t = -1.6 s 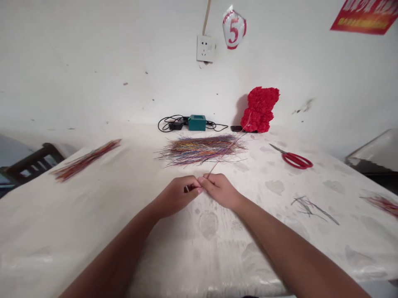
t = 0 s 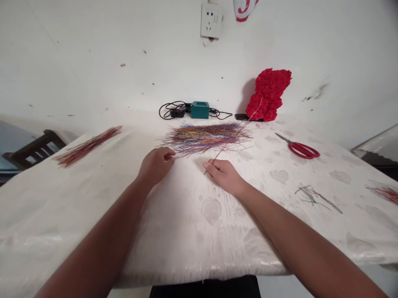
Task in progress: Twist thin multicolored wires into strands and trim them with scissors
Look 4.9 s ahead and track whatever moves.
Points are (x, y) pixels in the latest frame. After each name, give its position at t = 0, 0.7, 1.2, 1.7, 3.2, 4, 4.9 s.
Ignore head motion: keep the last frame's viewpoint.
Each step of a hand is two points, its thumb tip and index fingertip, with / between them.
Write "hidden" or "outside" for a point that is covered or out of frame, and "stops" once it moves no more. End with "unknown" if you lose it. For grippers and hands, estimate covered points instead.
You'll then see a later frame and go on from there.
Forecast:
single thin wire: hidden hidden hidden (201, 151) hidden (146, 121) (214, 147)
left hand: (172, 159)/(175, 155) (175, 157)/(175, 154) (182, 161)/(179, 159) (178, 161)/(178, 165) unknown

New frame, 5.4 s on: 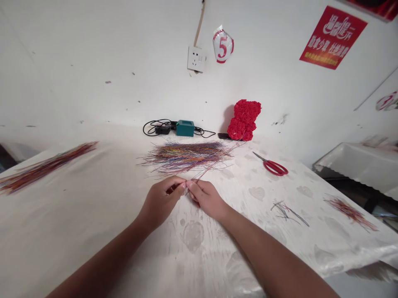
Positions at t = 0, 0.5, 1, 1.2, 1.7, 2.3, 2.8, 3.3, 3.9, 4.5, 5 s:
small bunch of thin colored wires: (208, 169) (205, 172) (222, 159) (223, 159) (204, 168) (190, 167) (190, 170) stops
left hand: (185, 185)/(186, 190) (187, 188)/(189, 194) (190, 193)/(189, 193) (190, 192)/(189, 195) (179, 180)/(184, 184) (184, 181)/(192, 191) (182, 181)/(185, 191) (182, 183)/(184, 182) (184, 184)/(185, 187) (181, 184)/(178, 191) (180, 183)/(176, 188)
right hand: (188, 181)/(195, 198) (189, 180)/(198, 199) (191, 180)/(198, 196) (191, 181)/(198, 197) (184, 192)/(195, 205) (174, 213)/(188, 225) (175, 213)/(192, 220) (174, 213)/(191, 222) stops

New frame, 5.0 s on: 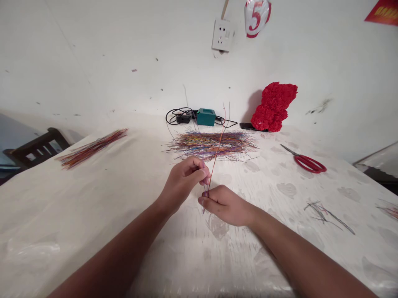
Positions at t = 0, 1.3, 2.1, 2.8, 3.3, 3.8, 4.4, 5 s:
small bunch of thin colored wires: (216, 158) (214, 159) (252, 155) (257, 152) (235, 161) (230, 162) (232, 161) (229, 164)
left hand: (208, 170)/(204, 175) (211, 171)/(210, 180) (215, 180)/(217, 174) (214, 182)/(210, 191) (215, 184)/(214, 192) (217, 190)/(214, 196) (202, 177)/(198, 179) (171, 165)/(173, 167)
right hand: (200, 200)/(216, 211) (200, 200)/(212, 214) (218, 167)/(221, 185) (217, 172)/(224, 188) (216, 173)/(227, 191) (215, 177)/(225, 193) (213, 175)/(223, 194) (212, 175)/(222, 195)

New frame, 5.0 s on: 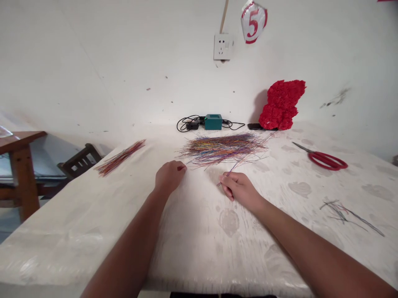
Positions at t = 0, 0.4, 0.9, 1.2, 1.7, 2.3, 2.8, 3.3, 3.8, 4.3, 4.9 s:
small bunch of thin colored wires: (235, 165) (233, 166) (235, 165) (251, 159) (255, 154) (246, 162) (261, 162) (268, 161) (266, 149) (256, 154) (246, 158)
single thin wire: (208, 163) (195, 155) (128, 110) (230, 157) hidden hidden hidden hidden hidden hidden hidden
left hand: (183, 169)/(185, 170) (172, 158)/(172, 160) (116, 124)/(118, 122) (214, 165)/(215, 167) (223, 178)/(226, 181) (223, 180)/(225, 186) (225, 182)/(226, 190) (226, 182)/(226, 192) (229, 184)/(233, 190) (229, 186)/(230, 191) (227, 186)/(229, 189)
right hand: (219, 176)/(230, 194) (217, 180)/(227, 194) (217, 178)/(228, 196) (221, 175)/(228, 193) (227, 168)/(234, 186) (225, 170)/(232, 186) (226, 172)/(237, 187) (223, 172)/(230, 188) (228, 169)/(240, 187) (228, 170)/(241, 189) (229, 170)/(238, 187)

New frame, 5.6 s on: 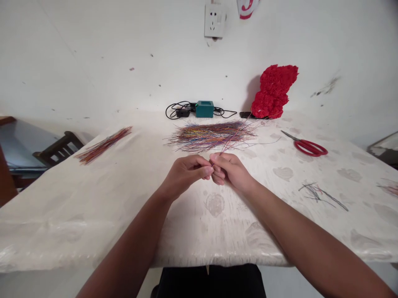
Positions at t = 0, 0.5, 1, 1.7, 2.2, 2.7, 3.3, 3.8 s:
small bunch of thin colored wires: (233, 143) (259, 135) (252, 132) (243, 140) (231, 159) (233, 156) (235, 152) (235, 152)
left hand: (213, 169)/(211, 172) (210, 167)/(210, 170) (209, 167)/(206, 174) (208, 171)/(204, 179) (198, 176)/(193, 184) (195, 172)/(191, 180) (193, 170)/(191, 177) (192, 169)/(190, 176)
right hand: (212, 155)/(221, 172) (209, 154)/(219, 172) (207, 157)/(219, 172) (214, 158)/(228, 173) (234, 151)/(244, 165) (246, 143)/(257, 160) (257, 136)/(265, 154) (262, 134)/(270, 152)

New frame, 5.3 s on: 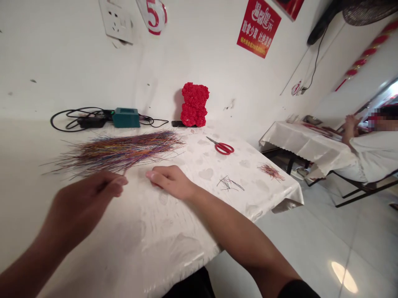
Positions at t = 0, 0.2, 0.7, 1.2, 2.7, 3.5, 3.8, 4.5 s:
small bunch of thin colored wires: (155, 161) (165, 152) (163, 154) (162, 155) (159, 154) (159, 155) (157, 155) (172, 146)
left hand: (117, 187)/(117, 185) (149, 189)/(145, 198) (147, 194)/(144, 204) (147, 199)/(150, 203) (144, 203)/(147, 204) (146, 206)/(146, 205) (147, 204)/(144, 207) (141, 196)/(141, 202)
right hand: (146, 174)/(157, 187) (143, 182)/(158, 190) (142, 186)/(156, 196) (144, 185)/(159, 196) (143, 189)/(158, 201) (142, 190)/(156, 201) (140, 193)/(156, 203) (139, 188)/(154, 202)

